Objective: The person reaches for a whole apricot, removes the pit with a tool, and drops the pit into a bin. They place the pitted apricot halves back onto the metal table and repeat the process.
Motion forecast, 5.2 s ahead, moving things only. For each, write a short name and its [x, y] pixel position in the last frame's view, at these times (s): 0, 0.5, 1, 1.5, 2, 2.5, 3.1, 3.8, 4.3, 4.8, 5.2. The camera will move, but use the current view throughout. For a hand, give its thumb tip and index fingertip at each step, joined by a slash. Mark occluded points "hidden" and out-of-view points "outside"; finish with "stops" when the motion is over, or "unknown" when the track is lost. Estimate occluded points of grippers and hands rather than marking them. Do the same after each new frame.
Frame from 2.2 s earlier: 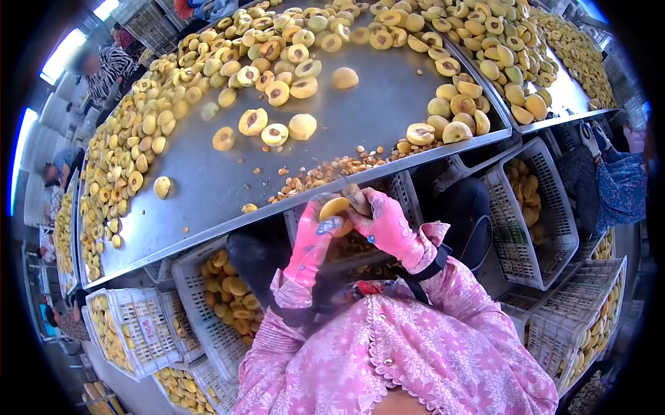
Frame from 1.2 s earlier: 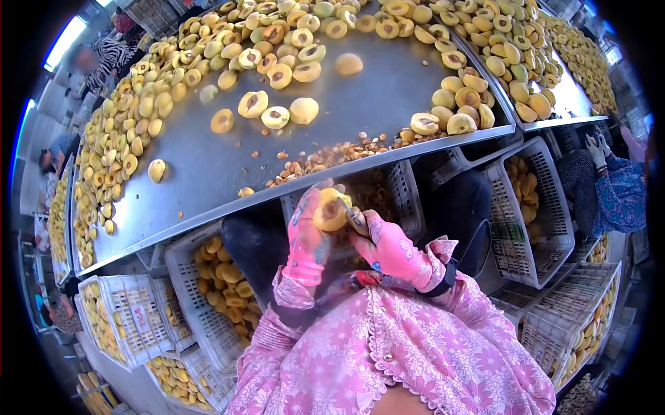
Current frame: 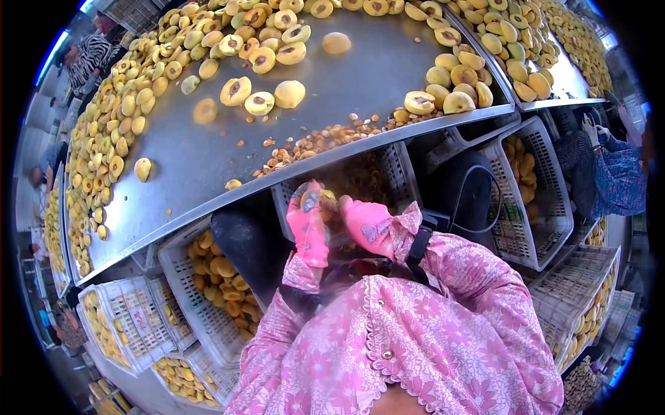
wooden-handled pitting knife: [339, 205] [332, 207] [324, 211] [335, 218] [341, 220] [360, 208] [348, 204] [349, 186] [368, 176] [361, 177] [360, 203]
pale yellow apricot half: [260, 103] [260, 103] [260, 103] [260, 103] [260, 103] [260, 103] [260, 103] [298, 146] [337, 191] [338, 203] [322, 198]
left hand: [313, 184]/[314, 184] [312, 186]/[310, 186] [310, 188]/[308, 186] [327, 195]/[328, 195] [335, 194]/[339, 188] [306, 190]/[309, 184] [199, 179]/[189, 179] [298, 140]/[296, 130] [349, 194]/[337, 171] [349, 198]/[346, 181] [304, 185]/[314, 175]
right hand: [348, 214]/[349, 210] [340, 212]/[341, 216] [328, 217]/[330, 223] [342, 236]/[350, 239] [345, 236]/[351, 239] [359, 229]/[356, 227] [347, 222]/[349, 225] [347, 209]/[349, 199] [357, 197]/[358, 183] [355, 202]/[350, 194] [357, 227]/[358, 210]

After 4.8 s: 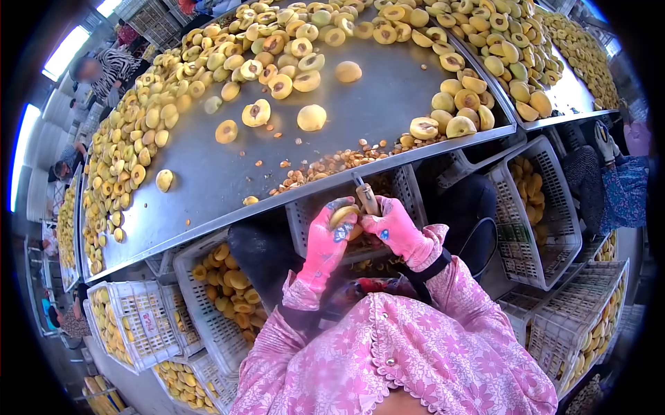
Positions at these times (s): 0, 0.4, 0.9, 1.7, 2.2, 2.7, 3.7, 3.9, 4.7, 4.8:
wooden-handled pitting knife: [366, 197] [364, 220] [356, 226] [357, 230] [352, 227] [347, 228] [344, 225] [344, 228] stops
pale yellow apricot half: [345, 220] [331, 215] [336, 217] [344, 222] [340, 221] [336, 222] stops
left hand: [354, 216]/[352, 200] [314, 203]/[324, 194] [318, 204]/[332, 193] [334, 205]/[336, 202] [332, 206]/[330, 204] [326, 209]/[324, 208] [315, 208]/[319, 203] [319, 208]/[322, 206] [328, 208]/[325, 204] [328, 207]/[327, 203]
right hand: [359, 219]/[355, 212] [360, 241]/[362, 227] [354, 246]/[361, 232] [359, 240]/[364, 243] [353, 234]/[360, 241] [350, 240]/[352, 237] [345, 232]/[345, 231] [347, 230]/[347, 237] [340, 243]/[339, 236] [341, 241]/[342, 234]

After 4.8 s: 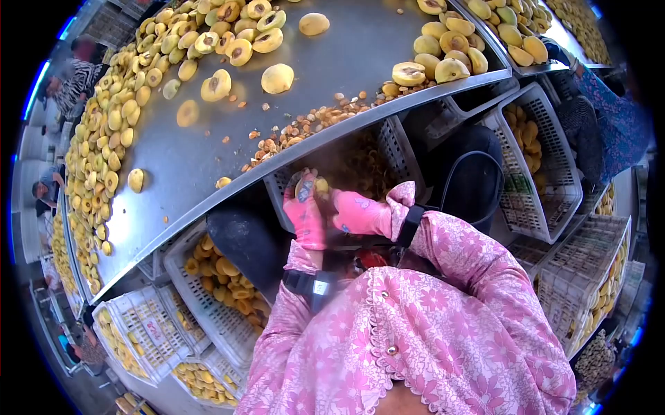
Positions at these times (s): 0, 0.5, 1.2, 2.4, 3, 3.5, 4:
wooden-handled pitting knife: [329, 200] [337, 210] [361, 188] [346, 180] [343, 182] [325, 169] [332, 149]
pale yellow apricot half: [318, 188] [330, 197] [288, 196] hidden hidden hidden hidden
orange-yellow apricot half: [188, 114] [188, 114] [188, 114] [188, 114] [188, 115] [225, 127] [301, 164]
left hand: [309, 175]/[307, 170] [328, 184]/[330, 180] [299, 191]/[289, 180] [272, 124]/[272, 127] [188, 111]/[176, 114] [216, 121]/[226, 114] [262, 149]/[300, 143]
right hand: [329, 212]/[329, 203] [345, 225]/[354, 228] [360, 210]/[359, 207] [347, 198]/[349, 196] [341, 199]/[344, 197] [327, 193]/[323, 179] [314, 164]/[316, 157]

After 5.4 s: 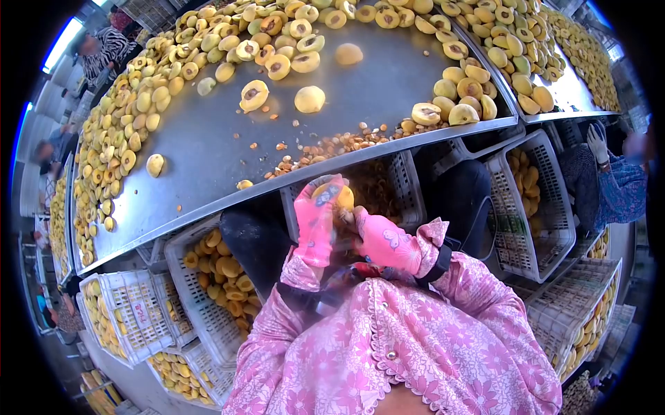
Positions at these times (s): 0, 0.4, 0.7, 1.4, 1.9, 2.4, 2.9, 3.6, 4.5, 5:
wooden-handled pitting knife: [349, 217] [345, 223] [349, 221] [350, 226] [342, 200] [350, 195] [353, 200] [351, 208] [353, 210] [373, 209]
orange-yellow apricot half: [341, 199] [346, 202] [249, 207] hidden hidden hidden hidden hidden hidden hidden
large yellow apricot half: [253, 95] [253, 95] [253, 95] [256, 98] [252, 144] [316, 180] [328, 188] [333, 196] [342, 192] [302, 192]
left hand: [336, 180]/[336, 176] [334, 181]/[342, 177] [228, 193]/[238, 185] [252, 101]/[265, 83] [253, 141]/[247, 133] [320, 182]/[311, 160] [319, 180]/[318, 161] [329, 183]/[332, 171] [326, 182]/[334, 169] [280, 184]/[281, 173]
right hand: [353, 215]/[350, 232] [345, 246]/[359, 253] [362, 254]/[364, 248] [355, 236]/[362, 230] [347, 218]/[349, 210] [349, 215]/[349, 207] [352, 222]/[356, 211] [355, 230]/[359, 219] [351, 231]/[363, 237] [375, 233]/[372, 232]

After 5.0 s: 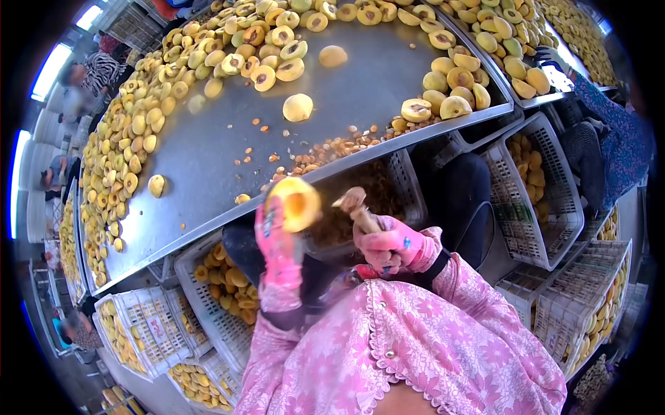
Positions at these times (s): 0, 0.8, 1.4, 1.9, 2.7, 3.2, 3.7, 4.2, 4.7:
wooden-handled pitting knife: [363, 218] [358, 183] [342, 196] [343, 211] [350, 208] [352, 220] [363, 222] [346, 233] [352, 209]
round yellow apricot half: [297, 107] [301, 99] [312, 186] [320, 202] [335, 200] [341, 207] [347, 203] hidden hidden
left hand: [271, 200]/[273, 187] [313, 104]/[298, 87] [288, 168]/[310, 162] [302, 188]/[319, 175] [322, 181]/[337, 175] [333, 187]/[345, 186] [334, 187]/[345, 181] [202, 201]/[194, 192] [280, 73]/[262, 68]
right hand: [365, 242]/[364, 241] [361, 200]/[368, 194] [344, 216]/[349, 209] [344, 234]/[349, 219] [350, 227]/[356, 219] [356, 235]/[358, 233] [364, 239]/[370, 248] [349, 249]/[353, 247] [353, 223]/[354, 222]

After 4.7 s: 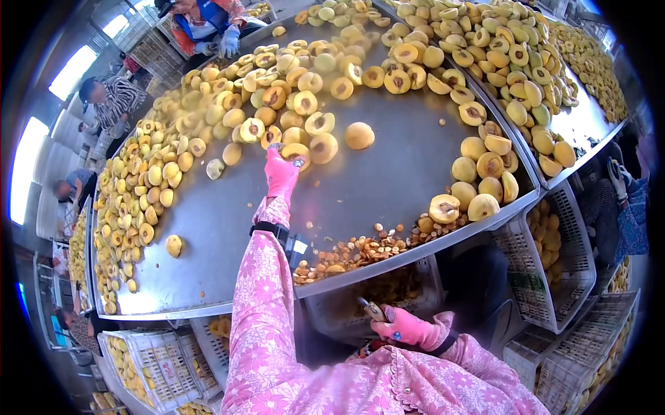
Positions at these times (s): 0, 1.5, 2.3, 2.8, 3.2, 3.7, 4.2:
wooden-handled pitting knife: [373, 310] [363, 314] [363, 318] [357, 341] [380, 332] [374, 321] [375, 314]
yellow apricot half: [295, 157] [350, 310] [353, 309] [354, 308] [228, 342] hidden hidden
yellow apricot half: [323, 147] [323, 147] [323, 147] [323, 147] [323, 147] [323, 147] [322, 171]
left hand: [303, 155]/[283, 145] [330, 293]/[341, 284] [346, 291]/[349, 285] [331, 294]/[347, 283] [224, 329]/[219, 321] [300, 160]/[303, 135] [327, 174]/[314, 156]
right hand: [373, 325]/[374, 322] [366, 336]/[371, 325] [370, 335]/[375, 326] [362, 361]/[368, 362] [386, 343]/[390, 336] [379, 329]/[381, 332] [381, 329]/[382, 320]

